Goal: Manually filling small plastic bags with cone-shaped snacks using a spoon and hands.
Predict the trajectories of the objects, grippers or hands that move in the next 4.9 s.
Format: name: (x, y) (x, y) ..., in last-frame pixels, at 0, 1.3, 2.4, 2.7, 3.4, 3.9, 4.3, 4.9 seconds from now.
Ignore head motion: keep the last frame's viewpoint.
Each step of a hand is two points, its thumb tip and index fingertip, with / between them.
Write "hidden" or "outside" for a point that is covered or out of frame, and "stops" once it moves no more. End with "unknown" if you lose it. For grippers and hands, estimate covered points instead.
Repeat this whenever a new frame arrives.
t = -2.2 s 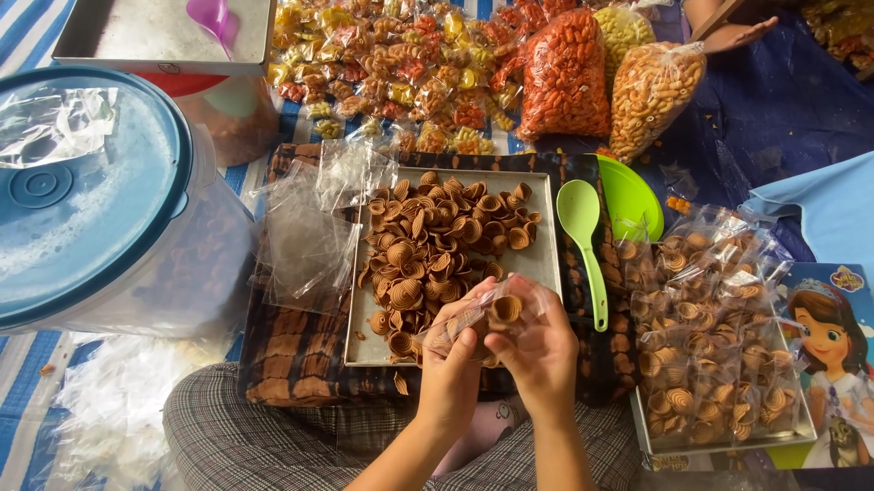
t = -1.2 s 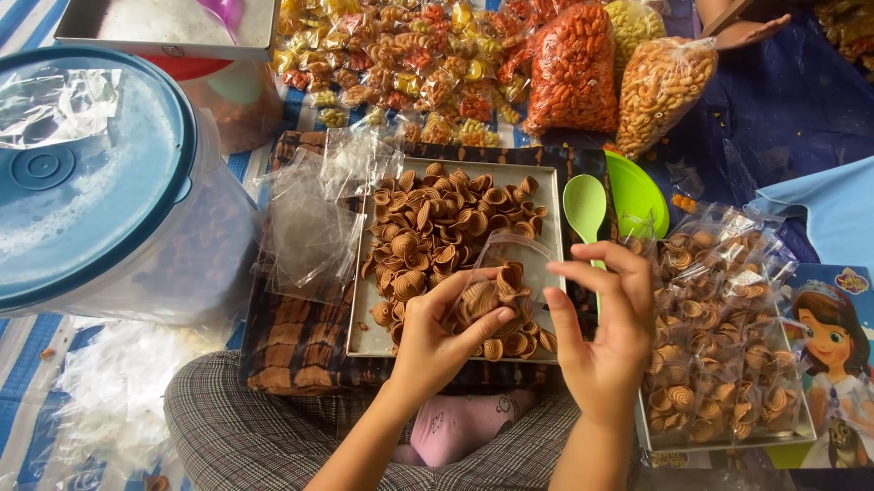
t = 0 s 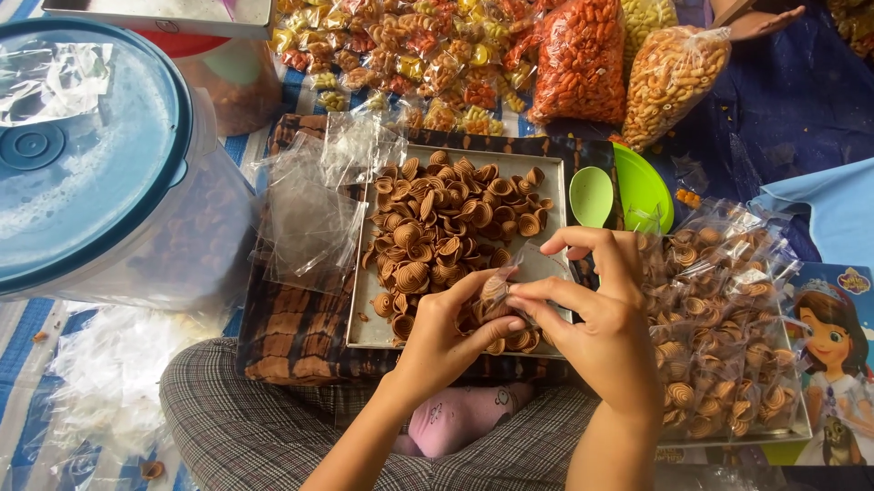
small clear plastic bag filled with brown cone snacks: (500, 300) (496, 295) (492, 313) (492, 318) (537, 346) (824, 407) (781, 395) (758, 389)
left hand: (521, 330)/(513, 277) (495, 285)/(507, 274) (492, 304)/(496, 290) (490, 303)/(496, 293) (515, 340)/(526, 311) (333, 301)/(335, 287) (324, 304)/(319, 289) (323, 305)/(319, 291)
right hand: (511, 300)/(521, 297) (518, 279)/(522, 279) (501, 298)/(511, 300) (514, 300)/(511, 305) (558, 348)/(562, 342) (857, 409)/(853, 402) (801, 396)/(806, 387) (800, 381)/(793, 374)

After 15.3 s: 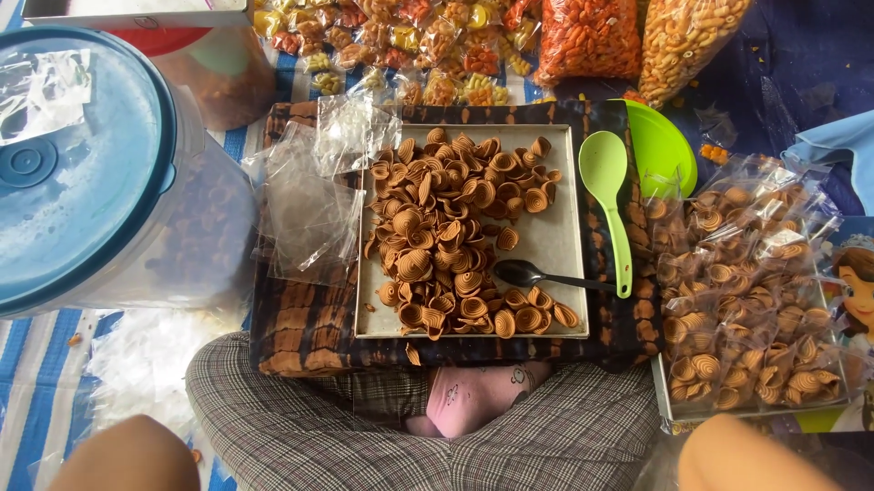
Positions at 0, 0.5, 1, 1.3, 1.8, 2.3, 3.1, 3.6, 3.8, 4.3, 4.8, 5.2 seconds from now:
small empty clear plastic bag: hidden hidden hidden hidden (305, 204) (304, 206) (326, 237) (399, 298) (451, 345) (469, 341) (456, 342) (469, 335)
left hand: (176, 436)/(136, 466) (332, 272)/(327, 222) (301, 230)/(313, 210) (335, 249)/(324, 216) (293, 209)/(331, 185) (300, 209)/(320, 188) (335, 224)/(328, 235) (381, 285)/(405, 295) (441, 335)/(452, 326) (464, 335)/(457, 325) (468, 356)/(451, 321) (481, 360)/(462, 295)

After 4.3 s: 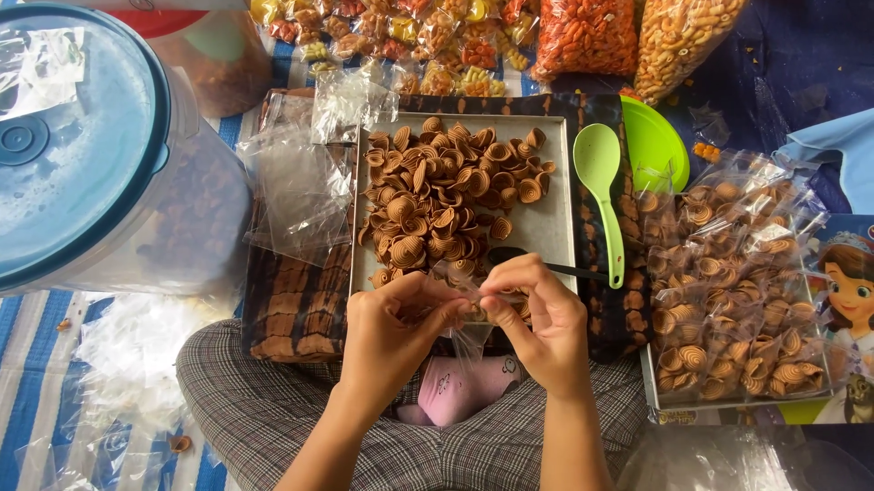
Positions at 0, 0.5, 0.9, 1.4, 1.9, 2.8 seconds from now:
small empty clear plastic bag: (467, 316) (454, 318) (467, 311) (458, 307) (462, 296) (478, 307)
left hand: (462, 312)/(456, 301) (465, 332)/(450, 297) (479, 335)/(462, 271) (442, 282)/(424, 257) (448, 291)/(435, 248) (466, 311)/(465, 261)
right hand: (479, 303)/(489, 294) (494, 301)/(512, 280) (479, 312)/(489, 304) (479, 319)/(471, 300) (479, 308)/(467, 295) (478, 321)/(475, 316)

